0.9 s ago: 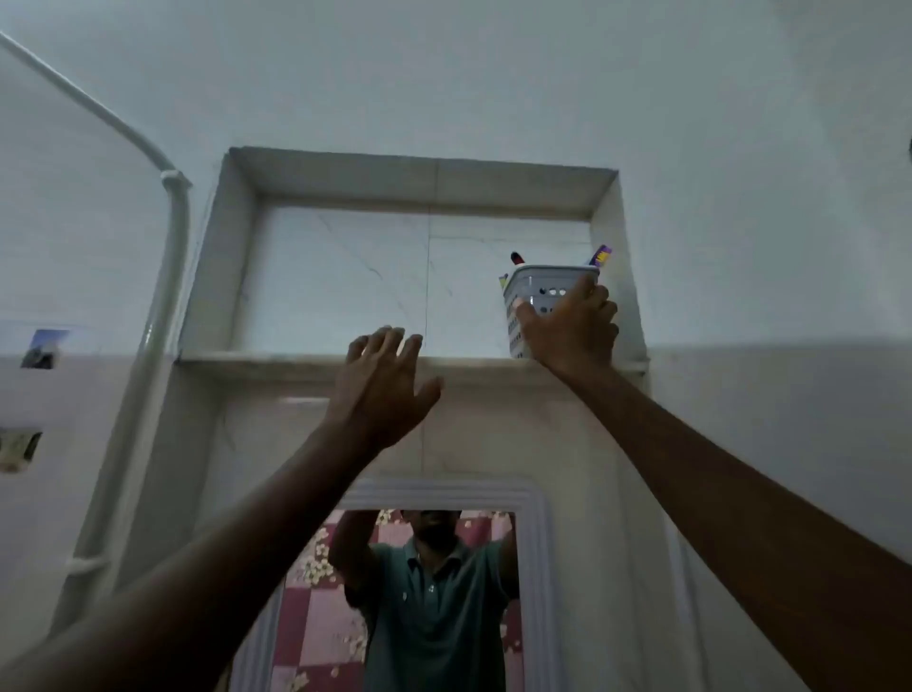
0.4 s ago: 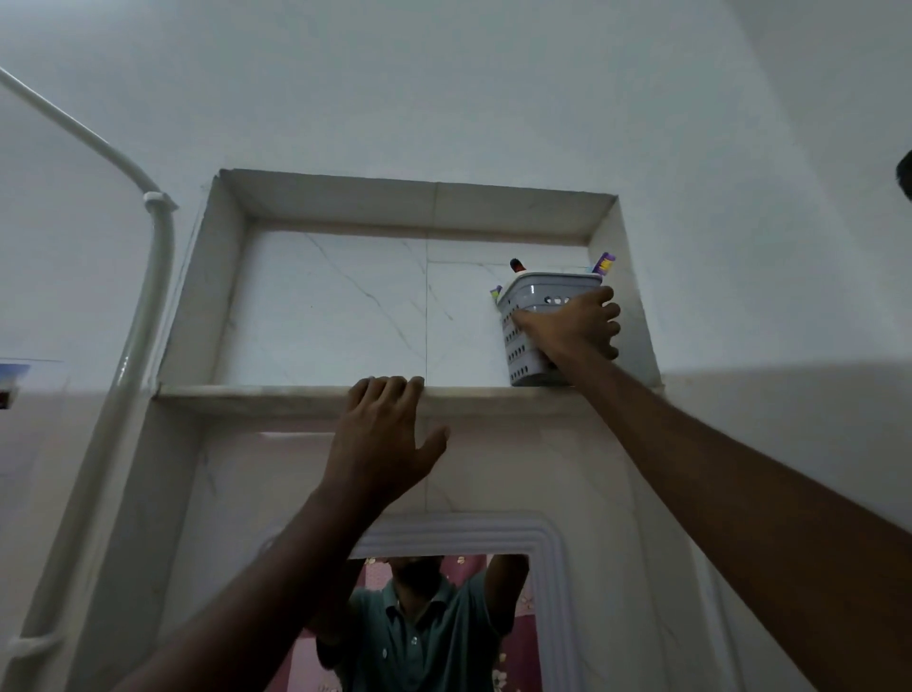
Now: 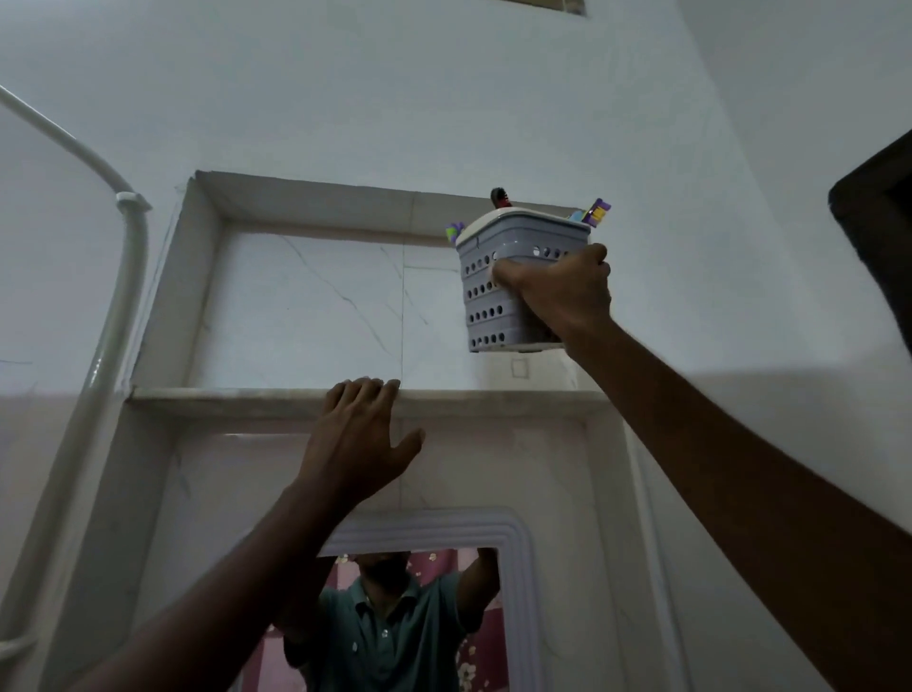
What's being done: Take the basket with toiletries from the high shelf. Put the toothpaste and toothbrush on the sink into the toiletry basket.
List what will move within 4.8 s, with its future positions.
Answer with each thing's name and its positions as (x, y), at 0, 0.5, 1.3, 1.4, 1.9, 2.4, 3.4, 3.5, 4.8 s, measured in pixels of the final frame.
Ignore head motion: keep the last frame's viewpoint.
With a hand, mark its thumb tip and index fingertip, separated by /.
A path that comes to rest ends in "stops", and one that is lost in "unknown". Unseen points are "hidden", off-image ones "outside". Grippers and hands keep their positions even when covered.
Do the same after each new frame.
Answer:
gray perforated toiletry basket: (522, 281) (541, 593) outside outside outside outside outside outside outside
left hand: (420, 428)/(389, 389) (444, 670)/(412, 568) outside outside unknown
right hand: (492, 266)/(573, 252) (511, 606)/(595, 521) outside outside unknown

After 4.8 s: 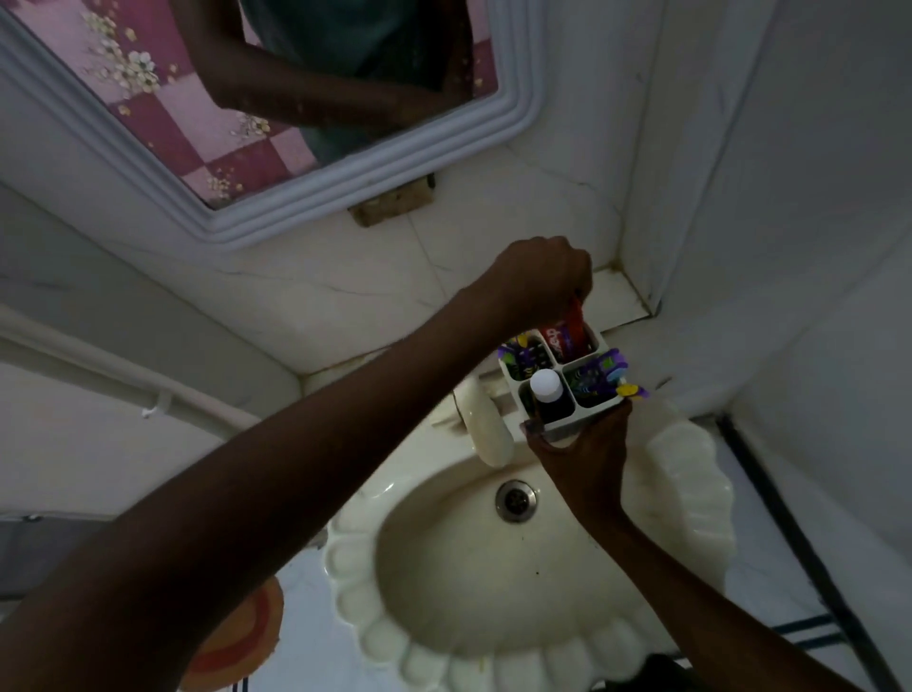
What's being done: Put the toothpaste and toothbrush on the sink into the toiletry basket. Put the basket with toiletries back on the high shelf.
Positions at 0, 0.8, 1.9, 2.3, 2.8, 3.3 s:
gray perforated toiletry basket: (561, 380) (571, 307) hidden hidden hidden hidden
toothpaste tube with white cap: (549, 394) (553, 301) hidden hidden hidden hidden
red toothpaste tube with red cap: (567, 331) (564, 218) hidden hidden hidden hidden
left hand: (570, 296)/(573, 290) (441, 230)/(444, 209) unknown
right hand: (526, 421)/(602, 382) (525, 361)/(637, 289) unknown

